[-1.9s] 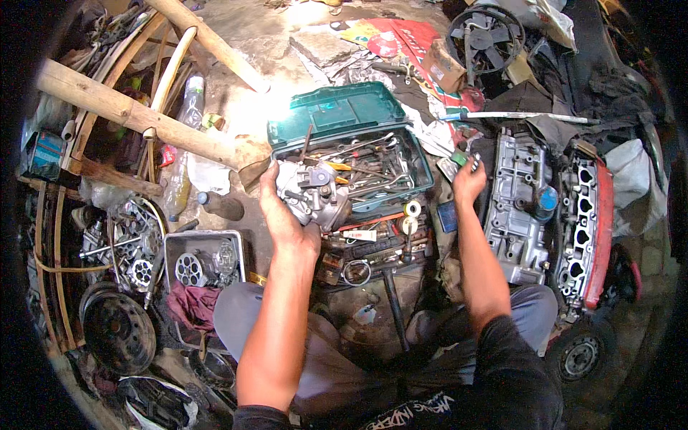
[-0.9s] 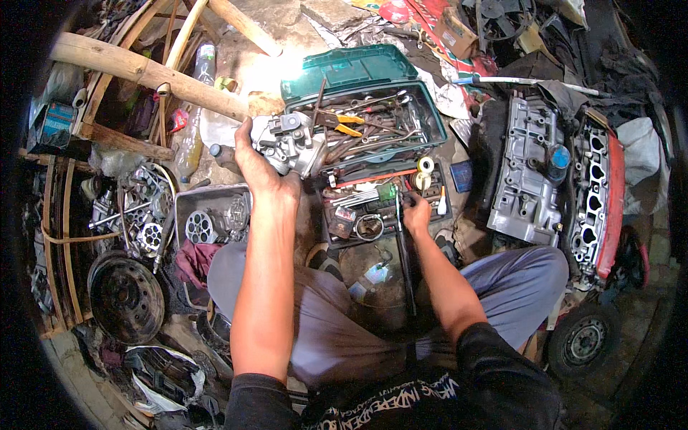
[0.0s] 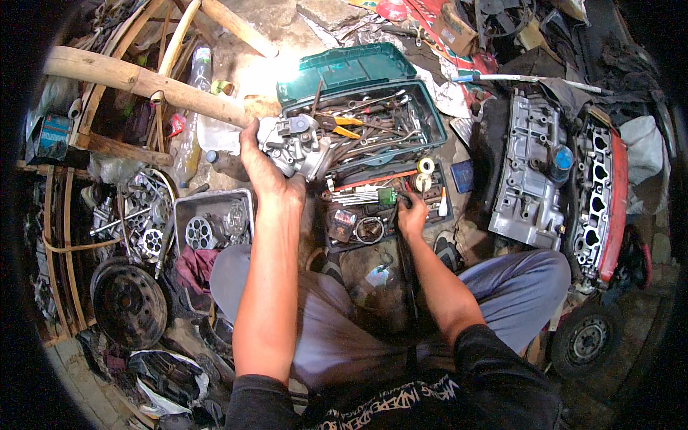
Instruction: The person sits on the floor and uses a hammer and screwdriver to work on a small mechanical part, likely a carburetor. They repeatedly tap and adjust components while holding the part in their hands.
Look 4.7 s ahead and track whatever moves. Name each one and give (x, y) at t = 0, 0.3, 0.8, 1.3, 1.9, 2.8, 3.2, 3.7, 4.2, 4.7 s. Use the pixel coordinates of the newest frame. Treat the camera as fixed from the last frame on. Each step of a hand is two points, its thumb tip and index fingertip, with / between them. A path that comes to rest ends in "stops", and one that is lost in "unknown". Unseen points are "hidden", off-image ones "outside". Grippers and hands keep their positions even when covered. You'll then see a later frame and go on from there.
silver metal carburetor (throttle body): (294, 145) (292, 146) (296, 146) (297, 144) (297, 145) (299, 146) (299, 145) (303, 142) (301, 141) (330, 161)
hex key set in green holder: (382, 197) (382, 197) (382, 197) (382, 197) (390, 195) (395, 198) (399, 194) (393, 200) (382, 192) (392, 184)
left hand: (253, 119)/(270, 114) (253, 120)/(269, 115) (255, 120)/(271, 111) (254, 120)/(271, 110) (253, 117)/(270, 111) (257, 120)/(274, 111) (257, 118)/(275, 113) (258, 114)/(277, 108) (253, 114)/(272, 105) (307, 121)/(331, 130)
right hand: (401, 200)/(405, 191) (412, 206)/(417, 199) (408, 194)/(412, 188) (399, 192)/(402, 186) (407, 188)/(409, 182) (421, 199)/(407, 189) (419, 193)/(413, 184) (404, 189)/(405, 181) (390, 184)/(392, 188) (410, 181)/(411, 187)

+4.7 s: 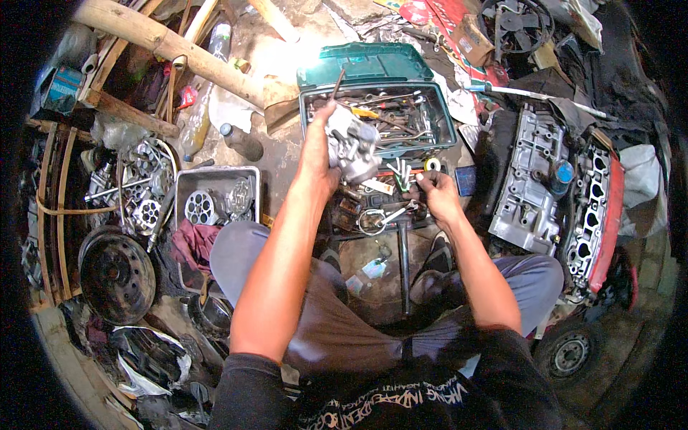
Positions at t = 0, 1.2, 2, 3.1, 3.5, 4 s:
silver metal carburetor (throttle body): (351, 145) (436, 231) (432, 226) (422, 254) (415, 287) (408, 277)
hex key set in green holder: (402, 177) (452, 177) (461, 179) (468, 212) (460, 241) (465, 232)
left hand: (335, 103)/(355, 116) (448, 193)/(456, 184) (440, 179)/(458, 182) (415, 203)/(469, 193) (405, 220)/(464, 229) (436, 202)/(475, 241)
right hand: (419, 176)/(418, 182) (478, 151)/(467, 160) (483, 170)/(480, 167) (493, 189)/(490, 188) (480, 212)/(481, 208) (488, 201)/(491, 202)

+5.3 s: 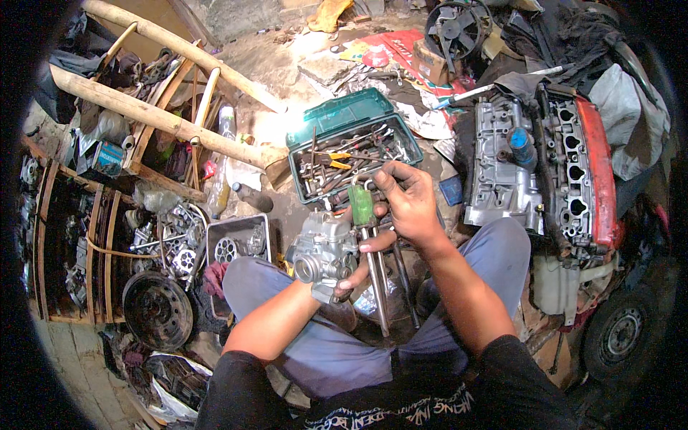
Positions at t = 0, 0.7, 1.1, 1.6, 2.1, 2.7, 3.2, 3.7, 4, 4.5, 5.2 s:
silver metal carburetor (throttle body): (325, 253) (350, 237) (340, 219) (353, 213) (376, 228) (372, 225) (374, 227) (376, 226) (377, 225) (375, 232) (379, 239)
hex key set in green holder: (362, 207) (357, 193) (355, 181) (409, 152) (402, 161) (378, 171) (385, 177) (383, 178) (384, 180) (393, 181) (391, 190)
left hand: (351, 205)/(381, 210) (328, 191)/(370, 188) (308, 196)/(344, 181) (329, 179)/(362, 162) (360, 188)/(385, 172) (359, 181)/(377, 179) (360, 184)/(377, 181) (353, 176)/(364, 163) (353, 176)/(358, 161) (366, 188)/(362, 165) (361, 186)/(375, 175)
right hand: (375, 172)/(371, 183) (392, 169)/(389, 176) (365, 209)/(357, 199) (429, 167)/(388, 182) (423, 174)/(412, 208) (393, 195)/(403, 185) (397, 197)/(413, 183) (401, 202)/(417, 186) (399, 202)/(416, 184) (427, 198)/(428, 179) (423, 205)/(413, 174)

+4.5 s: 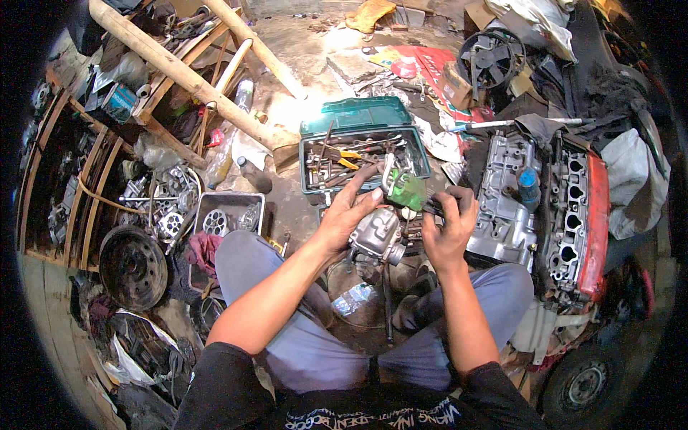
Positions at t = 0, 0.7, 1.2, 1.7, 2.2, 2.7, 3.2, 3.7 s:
left hand: (380, 191)/(377, 167) (374, 187)/(388, 181) (371, 187)/(390, 192) (374, 191)/(375, 170) (380, 198)/(381, 172) (378, 193)/(380, 172) (381, 197)/(381, 179) (396, 210)/(388, 192)
right hand: (433, 214)/(439, 195) (428, 220)/(427, 188) (425, 221)/(419, 188) (412, 226)/(417, 186) (416, 223)/(419, 183) (408, 223)/(415, 183) stops

